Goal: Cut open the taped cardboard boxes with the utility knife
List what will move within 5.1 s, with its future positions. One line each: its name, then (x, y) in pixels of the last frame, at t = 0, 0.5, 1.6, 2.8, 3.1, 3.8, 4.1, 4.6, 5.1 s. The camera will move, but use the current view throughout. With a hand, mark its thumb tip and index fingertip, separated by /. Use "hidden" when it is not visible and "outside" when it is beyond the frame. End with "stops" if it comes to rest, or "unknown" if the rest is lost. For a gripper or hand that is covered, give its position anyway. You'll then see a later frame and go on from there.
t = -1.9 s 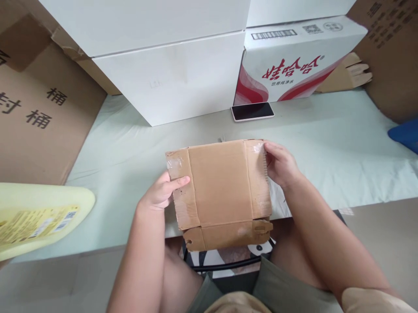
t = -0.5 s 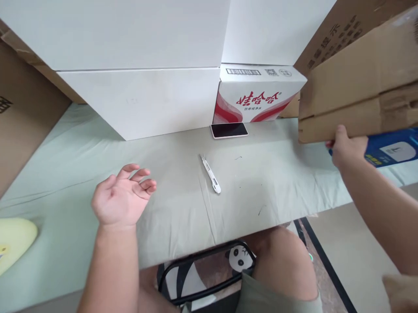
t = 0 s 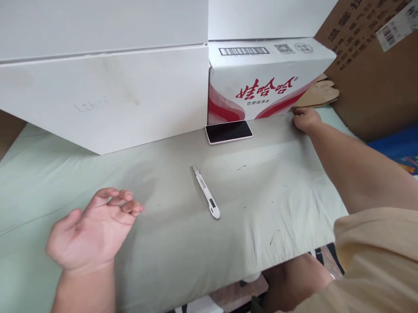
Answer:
small taped brown cardboard box: outside outside outside (137, 280) (135, 309) (156, 281) (155, 283) (159, 278) (157, 284)
left hand: (74, 205)/(105, 198) outside/(11, 243) outside (27, 285)/(71, 250) (65, 260)/(85, 232) (90, 245)/(95, 223) (85, 252)/(90, 229) (85, 250)/(108, 218) (80, 254)/(112, 220)
right hand: (292, 110)/(292, 113) (268, 152)/(265, 150) outside (205, 258)/(199, 231) (216, 305)/(191, 284) (218, 284)/(196, 252) (231, 284)/(200, 249) (213, 287)/(199, 246) (210, 294)/(192, 262)

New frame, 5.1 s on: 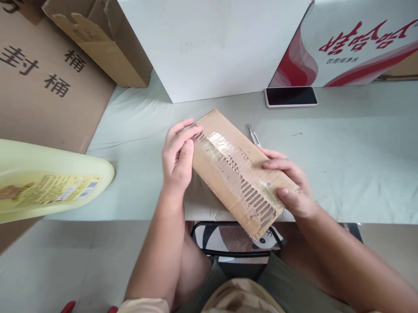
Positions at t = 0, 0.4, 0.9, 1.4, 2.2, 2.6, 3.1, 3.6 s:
small taped brown cardboard box: (238, 172) (224, 166) (241, 142) (239, 157) (224, 176) stops
white utility knife: (255, 137) (255, 137) (255, 137) (255, 137) (255, 137) (255, 137) (259, 139) (234, 147)
left hand: (190, 140)/(202, 130) (166, 135)/(176, 126) unknown
right hand: (275, 190)/(262, 169) (292, 171)/(260, 149) (265, 191)/(256, 152) (264, 185)/(265, 134) (252, 190)/(237, 157) (265, 159)/(267, 150) (265, 149)/(262, 151) (268, 190)/(234, 174)

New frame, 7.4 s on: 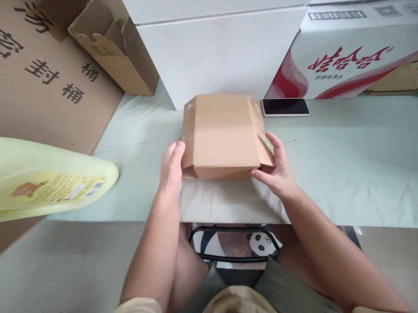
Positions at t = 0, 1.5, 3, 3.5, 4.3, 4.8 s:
small taped brown cardboard box: (225, 136) (216, 160) outside outside (406, 63) (406, 63)
right hand: (249, 170)/(262, 133) (281, 147)/(278, 134) outside outside/(417, 62) (334, 108)/(343, 109) (129, 94)/(123, 93)

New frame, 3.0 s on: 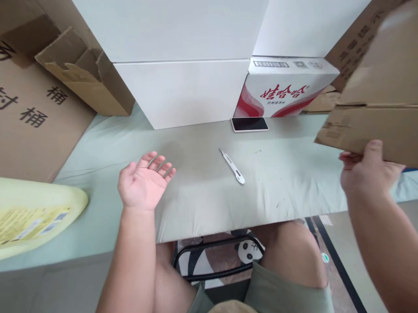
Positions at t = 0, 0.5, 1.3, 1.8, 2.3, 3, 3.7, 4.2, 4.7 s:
small taped brown cardboard box: (376, 100) (346, 77) (302, 106) stops
small taped brown cardboard box: (90, 78) (90, 78) (90, 78) (90, 78) (94, 119) (204, 168) (200, 181) stops
left hand: (134, 158)/(151, 155) (160, 150)/(168, 153) (135, 153)/(151, 154) (70, 174)/(99, 172) (62, 181)/(74, 177) (140, 158)/(157, 155) (165, 160)/(163, 148) (162, 160)/(163, 146) (164, 158)/(173, 152)
right hand: (363, 134)/(381, 147) (337, 99)/(328, 94) (285, 125)/(290, 126) (105, 119)/(99, 117) (111, 126)/(118, 132) (236, 188)/(251, 168) (234, 201)/(223, 188) (237, 201)/(225, 186) (238, 196)/(228, 189)

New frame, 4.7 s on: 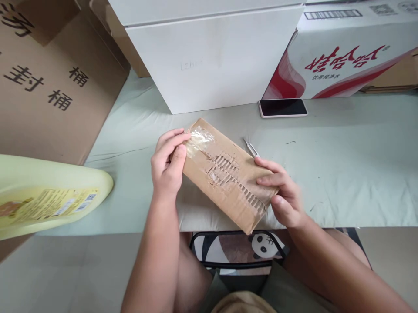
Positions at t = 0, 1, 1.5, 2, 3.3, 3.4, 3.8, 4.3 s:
small taped brown cardboard box: (225, 176) (233, 136) (239, 136) (229, 179) (240, 187) (242, 188) (237, 188) (236, 188)
white utility knife: (251, 148) (251, 148) (251, 148) (251, 148) (297, 134) (303, 149) (247, 172) (245, 177)
left hand: (183, 145)/(192, 138) (175, 140)/(200, 153) (203, 156)/(205, 147) (176, 153)/(172, 128) (203, 158)/(195, 140) (206, 158)/(198, 141) stops
right hand: (271, 197)/(257, 186) (267, 195)/(267, 157) (278, 181)/(262, 157) (270, 200)/(257, 182) (304, 155)/(295, 141) (304, 171)/(293, 153) (273, 190)/(252, 187) (264, 194)/(243, 190)

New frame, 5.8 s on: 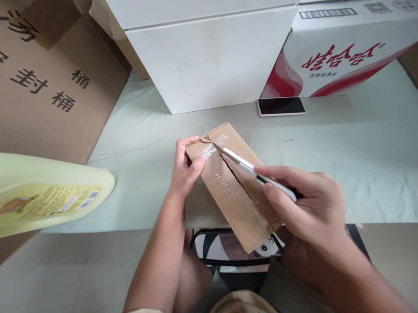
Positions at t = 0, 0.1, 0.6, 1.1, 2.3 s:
small taped brown cardboard box: (235, 185) (235, 185) (235, 185) (235, 185) (235, 194)
white utility knife: (253, 170) (256, 171) (256, 174) (261, 177) (288, 131)
left hand: (206, 157)/(197, 141) (206, 157)/(198, 141) (205, 158)/(198, 141) (202, 158)/(198, 139) (176, 145)/(189, 151)
right hand: (269, 184)/(251, 180) (272, 185)/(255, 181) (273, 187)/(254, 183) (280, 190)/(262, 187) (306, 166)/(298, 148)

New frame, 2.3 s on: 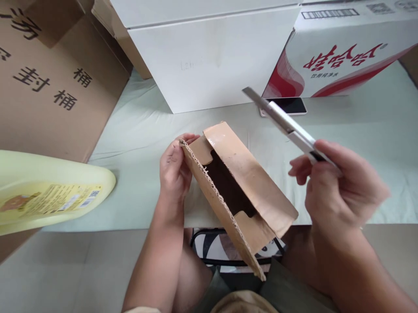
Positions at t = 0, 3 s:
small taped brown cardboard box: (236, 193) (256, 132)
left hand: (178, 143)/(191, 150) (209, 154)/(214, 135)
right hand: (308, 166)/(301, 147) (266, 173)/(256, 178)

